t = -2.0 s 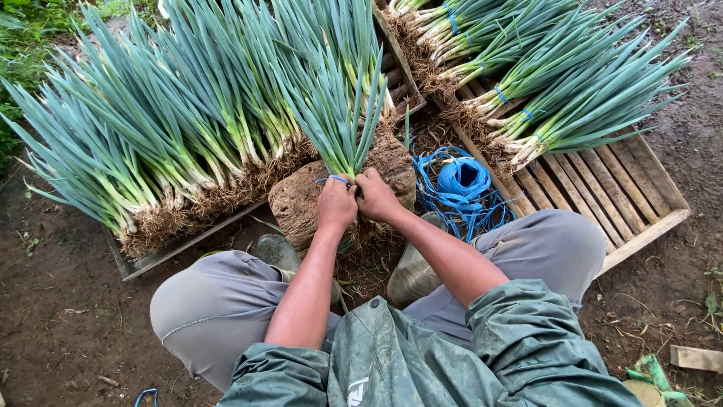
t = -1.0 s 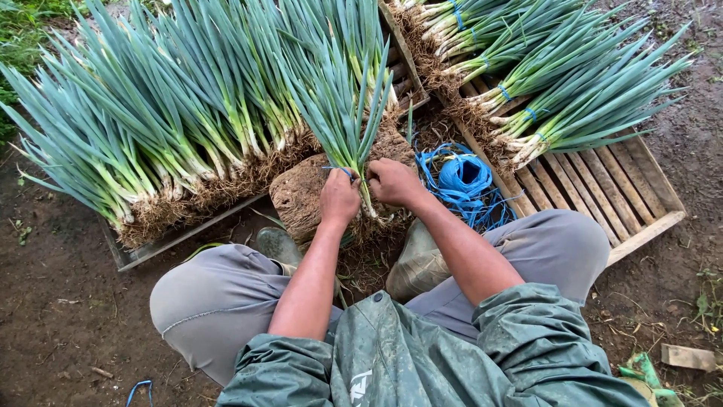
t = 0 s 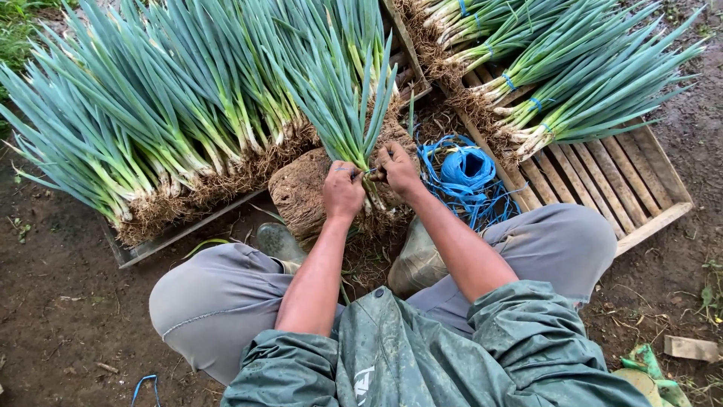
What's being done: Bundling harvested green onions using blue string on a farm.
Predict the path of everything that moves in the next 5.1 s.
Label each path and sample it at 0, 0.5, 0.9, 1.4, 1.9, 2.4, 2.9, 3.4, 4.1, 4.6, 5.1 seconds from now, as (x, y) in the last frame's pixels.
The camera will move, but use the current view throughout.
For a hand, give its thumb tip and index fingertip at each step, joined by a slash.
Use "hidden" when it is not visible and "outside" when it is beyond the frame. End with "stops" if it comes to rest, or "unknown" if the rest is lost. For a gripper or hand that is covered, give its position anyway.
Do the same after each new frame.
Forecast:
piece of blue string: (359, 172) (356, 176) (354, 180) (375, 175) (358, 176) (360, 180) (359, 180) (350, 175) (353, 182) (358, 173) (364, 150)
left hand: (362, 174)/(361, 175) (349, 175)/(347, 176) (348, 166)/(351, 173) (384, 172)/(378, 180) (361, 168)/(361, 180) (348, 168)/(351, 179) (349, 171)/(350, 179) (347, 171)/(346, 172) (345, 187)/(343, 185) (353, 178)/(351, 180) (357, 150)/(354, 166)
right hand: (381, 146)/(378, 153) (384, 148)/(380, 154) (377, 154)/(374, 161) (383, 155)/(377, 161) (386, 158)/(380, 160) (386, 153)/(379, 157) (383, 152)/(376, 158) (360, 182)/(369, 180) (362, 181)/(369, 178) (369, 175)/(367, 181) (389, 164)/(372, 159)

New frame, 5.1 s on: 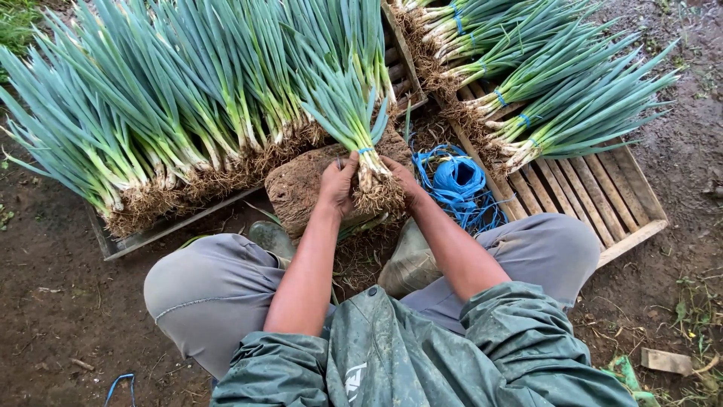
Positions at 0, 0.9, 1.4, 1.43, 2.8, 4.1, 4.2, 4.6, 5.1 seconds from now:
bunch of green onions: (350, 124) (338, 120) (349, 128) (350, 129) (387, 133) (343, 139) (342, 137) (345, 135) (348, 136)
piece of blue string: (365, 150) (369, 141) (384, 157) (384, 157) (382, 181) (358, 181) stops
left hand: (358, 149)/(354, 165) (372, 147)/(369, 159) (379, 167)/(376, 171) (379, 168)/(376, 172) (372, 176)/(373, 180) (353, 175)/(351, 179) stops
right hand: (388, 166)/(372, 160) (347, 175)/(343, 152) (338, 190)/(335, 175) (338, 192)/(335, 176) (349, 238)/(348, 240) (362, 183)/(363, 178) stops

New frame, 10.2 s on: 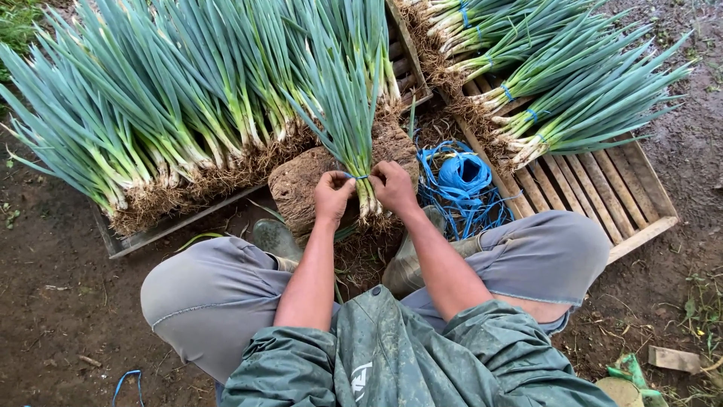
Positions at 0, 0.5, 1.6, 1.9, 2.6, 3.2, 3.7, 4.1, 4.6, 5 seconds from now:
left hand: (353, 178)/(346, 176) (358, 178)/(356, 174) (368, 177)/(371, 172) (367, 175)/(365, 170) (367, 177)/(373, 173) (365, 177)/(368, 175) (368, 177)/(368, 178) (360, 174)/(358, 173) (358, 180)/(357, 181) (354, 179)/(354, 176)

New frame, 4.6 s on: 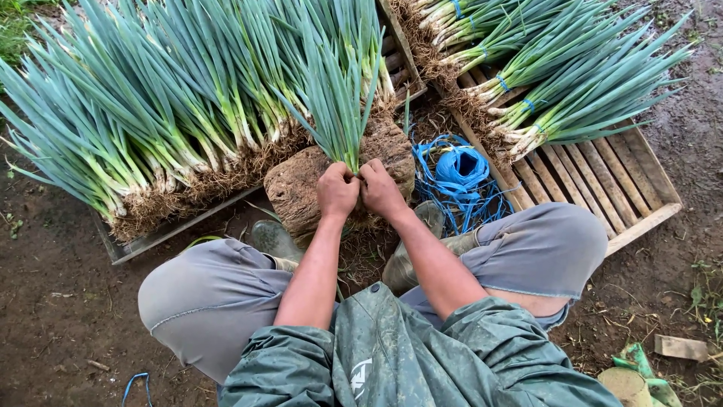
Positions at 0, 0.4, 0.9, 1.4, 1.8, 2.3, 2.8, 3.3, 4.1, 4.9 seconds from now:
bunch of green onions: (339, 127) (338, 127) (336, 127) (335, 121) (335, 118) (335, 118) (332, 124) (332, 123) (340, 121) (435, 83)
left hand: (352, 177)/(352, 178) (349, 177)/(348, 173) (347, 178)/(344, 179) (345, 171)/(347, 164) (344, 170)/(348, 165) (346, 170)/(346, 167) (336, 175)/(331, 178) (335, 176)/(331, 181) (322, 159)/(325, 154) (383, 135)/(387, 118)
right hand: (361, 181)/(363, 179) (355, 181)/(357, 179) (353, 181)/(356, 178) (353, 164)/(349, 160) (350, 169)/(348, 165) (352, 170)/(353, 166) (357, 172)/(354, 168) (359, 171)/(356, 168) (334, 173)/(351, 157) (380, 147)/(390, 117)

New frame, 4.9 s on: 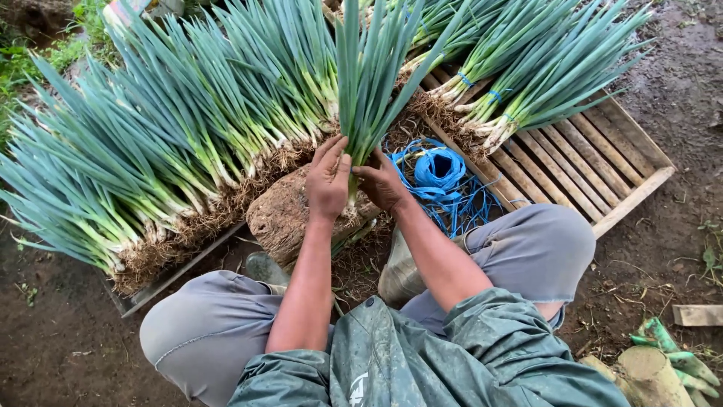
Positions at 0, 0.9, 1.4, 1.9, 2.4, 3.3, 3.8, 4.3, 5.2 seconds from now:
bunch of green onions: (366, 107) (476, 45) (595, 114) (562, 133) (557, 127) (568, 127) stops
piece of blue string: hidden (445, 80) (548, 133) (513, 150) (514, 146) (529, 141) stops
left hand: (346, 156)/(347, 139) (371, 165)/(368, 154) (370, 173)/(366, 163) (373, 176)/(368, 164) (374, 176)/(368, 163) (359, 205)/(353, 192) (252, 214)/(251, 185) (243, 194)/(240, 168) (229, 163)/(226, 139)
right hand: (347, 167)/(353, 136) (452, 77)/(470, 66) (556, 125)/(573, 129) (526, 155)/(540, 152) (526, 144)/(548, 144) (449, 128)/(442, 112) (415, 152)/(393, 122) (375, 131)/(362, 103) (326, 106)/(337, 87)

